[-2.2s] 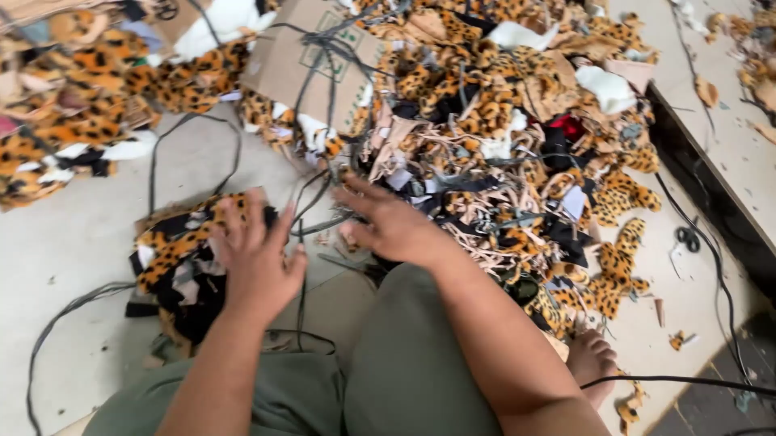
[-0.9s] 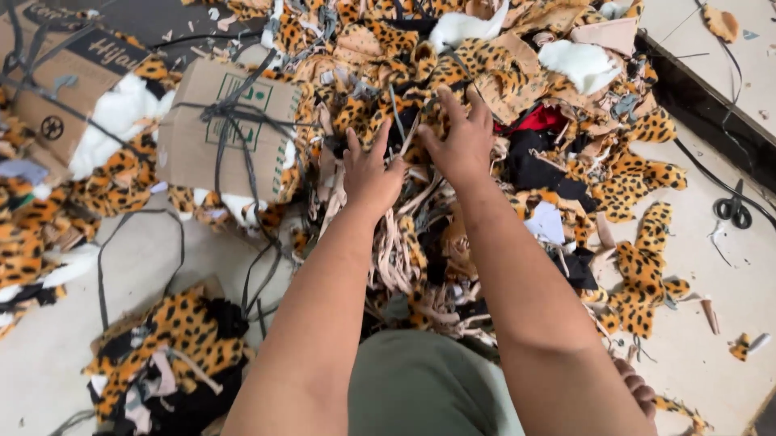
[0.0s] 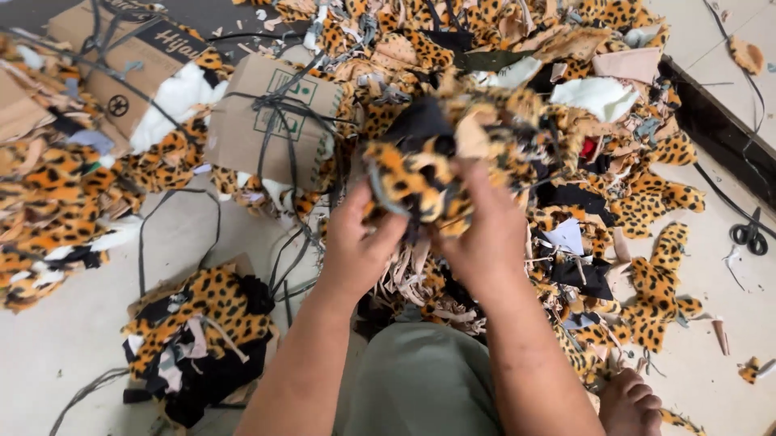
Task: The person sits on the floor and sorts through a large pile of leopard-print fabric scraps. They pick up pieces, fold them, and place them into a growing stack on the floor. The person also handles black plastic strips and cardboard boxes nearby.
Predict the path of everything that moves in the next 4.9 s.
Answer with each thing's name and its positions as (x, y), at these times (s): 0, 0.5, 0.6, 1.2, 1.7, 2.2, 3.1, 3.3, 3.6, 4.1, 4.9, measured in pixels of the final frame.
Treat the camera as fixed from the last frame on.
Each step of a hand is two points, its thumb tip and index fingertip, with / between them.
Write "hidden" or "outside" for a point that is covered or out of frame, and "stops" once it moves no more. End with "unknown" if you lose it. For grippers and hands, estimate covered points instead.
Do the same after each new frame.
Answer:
clump of mixed fabric scraps: (430, 163) (363, 234) (365, 213) (352, 218) hidden hidden hidden hidden hidden hidden hidden
wide leopard-print fabric piece: hidden (451, 138) (451, 138) (430, 123) (360, 228) (321, 252) (221, 290) (102, 349) (31, 379) (66, 344) (121, 325)
left hand: (407, 208)/(405, 176) (345, 250)/(323, 238) (352, 218)/(334, 210) (413, 210)/(410, 203) (371, 221)/(355, 244) (303, 261)/(303, 239) (193, 389)/(286, 319) (68, 392)/(184, 321) (42, 364)/(57, 389) (76, 372)/outside (84, 358)/(81, 344)
right hand: (428, 223)/(450, 160) (386, 296)/(365, 253) (397, 254)/(388, 229) (452, 105)/(447, 99) (371, 190)/(365, 178) (441, 195)/(450, 184) (237, 238)/(235, 246) (112, 299)/(123, 306) outside/(37, 318) (120, 325)/(79, 309) (178, 322)/(139, 320)

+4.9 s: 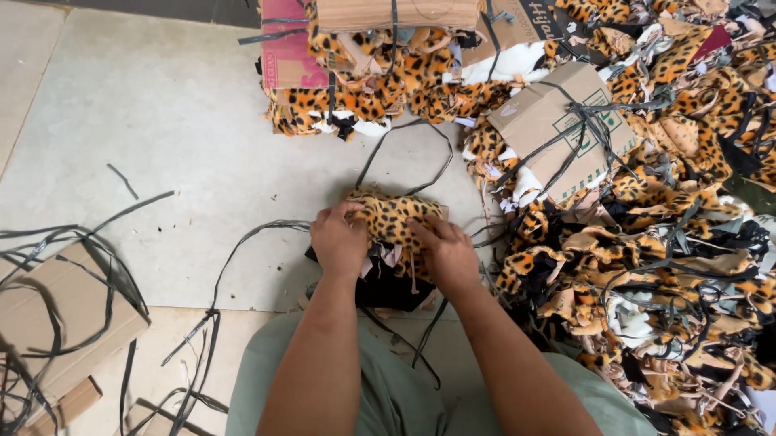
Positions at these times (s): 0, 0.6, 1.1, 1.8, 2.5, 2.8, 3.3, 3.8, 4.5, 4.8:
wide leopard-print fabric piece: (394, 218) (399, 222) (397, 220) (406, 232) stops
long leopard-print fabric strip: hidden hidden hidden (590, 265) outside outside outside (750, 300) (626, 271) (642, 281)
small black fabric scrap: hidden hidden hidden hidden hidden hidden hidden hidden (552, 272) (583, 257)
left hand: (357, 222)/(361, 211) (365, 224)/(389, 195) (394, 225)/(390, 208) (553, 284)/(555, 269) (646, 290)/(657, 290) (715, 339)/(716, 265) outside (746, 248)/(745, 240) (527, 285)/(515, 286) (548, 261)/(552, 276)
right hand: (429, 246)/(411, 224) (419, 242)/(415, 208) (399, 244)/(404, 215) (609, 267)/(603, 254) outside outside outside outside (577, 293)/(557, 274) (613, 293)/(602, 274)

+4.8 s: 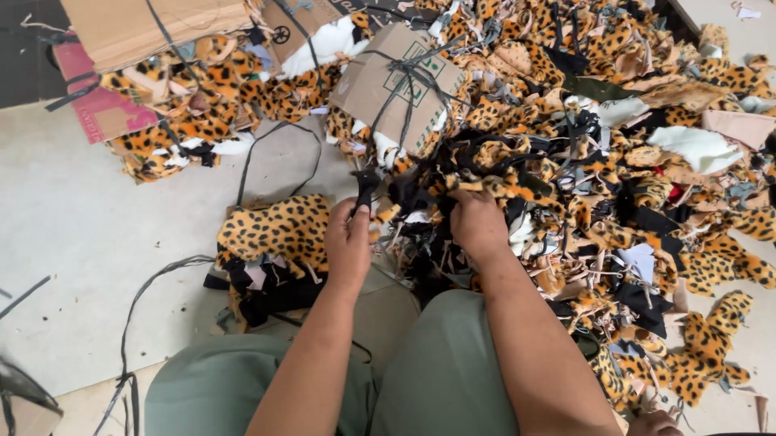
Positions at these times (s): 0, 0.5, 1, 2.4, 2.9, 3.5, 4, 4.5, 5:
small black fabric scrap: (366, 189) (271, 224) (241, 270) (244, 273) hidden hidden hidden hidden hidden
tan-backed leopard-print scrap: hidden hidden hidden (200, 239) (231, 256) (210, 268) stops
long black fabric strip: hidden hidden hidden (304, 278) (331, 268) (300, 200) (241, 244) (263, 231) (223, 231)
left hand: (362, 204)/(374, 216) (263, 228)/(269, 240) (215, 266)/(203, 257) (225, 237)/(229, 224) (221, 270)/(229, 240) (247, 258)/(244, 214) (323, 256)/(325, 257) (195, 231)/(230, 239) (60, 271)/(93, 264)
right hand: (460, 209)/(450, 196) (304, 224)/(299, 223) (298, 249)/(301, 245) (291, 200)/(293, 192) (339, 229)/(333, 233) (333, 209)/(337, 206) (267, 252)/(270, 242) (381, 222)/(385, 220) (426, 193)/(420, 189)

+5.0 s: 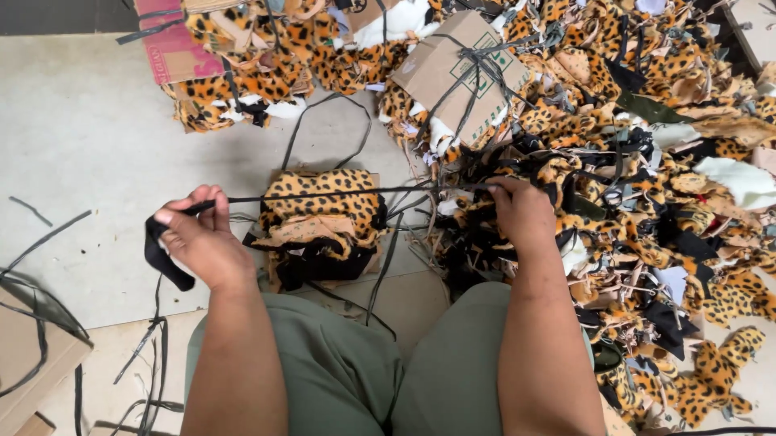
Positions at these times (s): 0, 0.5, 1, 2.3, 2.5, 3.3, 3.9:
long black fabric strip: (309, 195) (432, 204) (334, 202) (369, 144) (419, 186) (325, 148) (302, 219)
left hand: (155, 208)/(183, 206) (436, 216)/(442, 228) (225, 190)/(253, 192) (392, 146)/(408, 165) (434, 196)/(424, 226) (280, 229)/(298, 225) (249, 228)/(263, 220)
right hand: (496, 192)/(490, 187) (448, 199)/(457, 224) (484, 210)/(481, 205) (558, 203)/(570, 158) (444, 214)/(478, 126) (328, 155)/(308, 139) (319, 215)/(302, 197)

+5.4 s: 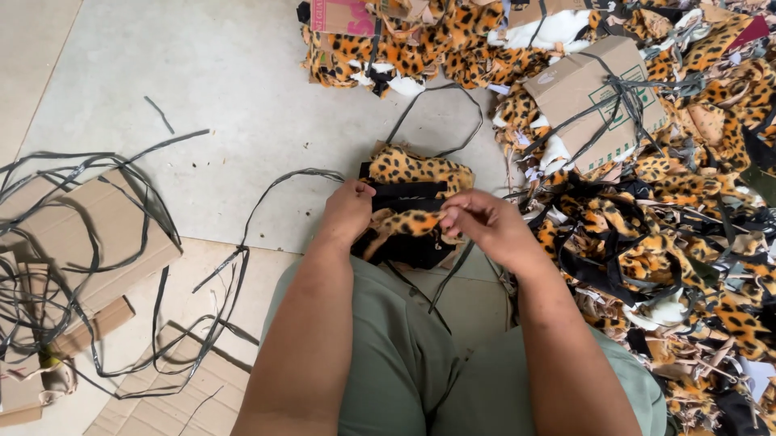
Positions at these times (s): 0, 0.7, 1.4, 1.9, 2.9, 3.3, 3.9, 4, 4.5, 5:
narrow leopard-print scrap: (410, 223) (405, 227) hidden hidden (406, 245) stops
small leopard-print fabric piece: hidden hidden hidden hidden (613, 257) (610, 229) (496, 193) (469, 186) (434, 233) (426, 238)
left hand: (359, 194)/(369, 195) (370, 214)/(375, 212) (419, 186)/(396, 167) (412, 193)/(399, 173) (631, 264)/(607, 254) (669, 236)/(634, 225) (515, 192)/(509, 153) (480, 180)/(473, 146) (414, 220)/(412, 213) (488, 242)/(490, 237)
right hand: (452, 213)/(442, 206) (429, 228)/(420, 216) (413, 212)/(424, 179) (410, 221)/(417, 190) (693, 295)/(708, 261) (722, 287)/(740, 239) (535, 203)/(536, 190) (508, 192)/(506, 181) (460, 229)/(474, 215) (554, 239)/(562, 229)

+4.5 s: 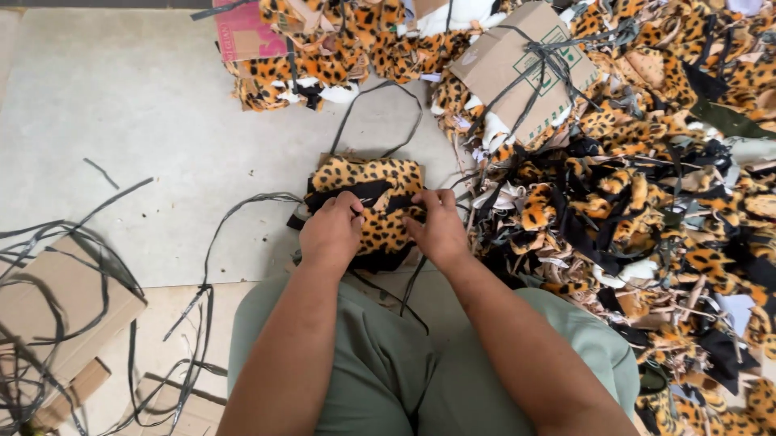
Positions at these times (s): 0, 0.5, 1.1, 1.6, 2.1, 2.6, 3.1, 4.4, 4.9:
ragged leopard-print scrap: hidden hidden (589, 188) (565, 164) (551, 27) (469, 105) (384, 165) (339, 212) (354, 224)
left hand: (358, 220)/(354, 213) (429, 228)/(433, 222) (563, 226)/(567, 183) (573, 180)/(560, 199) (569, 12)/(565, 38) (493, 106)/(485, 120) (399, 169)/(375, 203) (321, 183)/(322, 156) (358, 209)/(343, 187)
right hand: (407, 219)/(419, 203) (497, 213)/(504, 201) (611, 183)/(622, 172) (593, 195)/(609, 151) (591, 213)/(602, 211) (637, 191)/(692, 156) (411, 181)/(399, 149) (356, 189)/(350, 159) (352, 218)/(352, 191)

